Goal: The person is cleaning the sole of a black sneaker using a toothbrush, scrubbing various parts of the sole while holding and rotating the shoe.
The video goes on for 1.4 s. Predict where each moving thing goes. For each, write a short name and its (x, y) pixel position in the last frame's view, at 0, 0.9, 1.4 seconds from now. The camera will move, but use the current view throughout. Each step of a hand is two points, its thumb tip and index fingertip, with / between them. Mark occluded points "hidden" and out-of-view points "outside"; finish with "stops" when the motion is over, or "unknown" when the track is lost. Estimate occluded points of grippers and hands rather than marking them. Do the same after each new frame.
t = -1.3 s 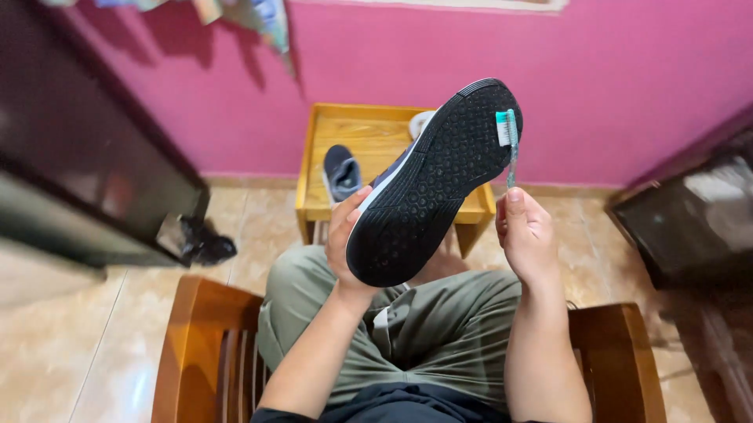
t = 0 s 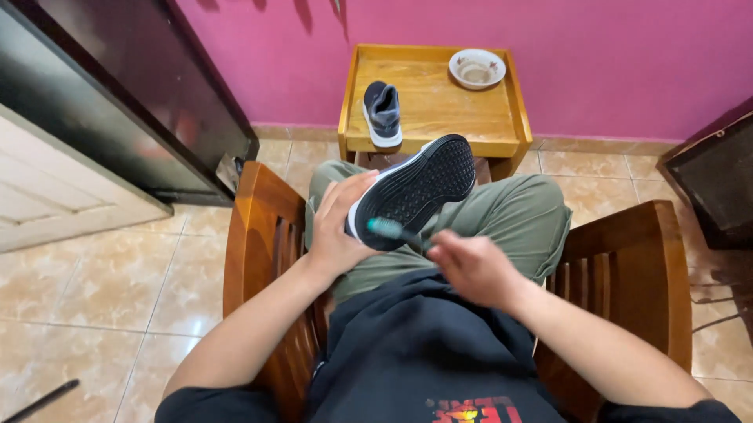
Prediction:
dark sneaker with black sole: (412, 192) (413, 218) (386, 206)
teal toothbrush: (408, 237) (440, 219) (446, 199)
left hand: (405, 239)/(376, 180) (414, 251)/(406, 186) (394, 232)/(371, 180)
right hand: (435, 250)/(436, 251) (452, 226)/(462, 237) (465, 216)/(472, 227)

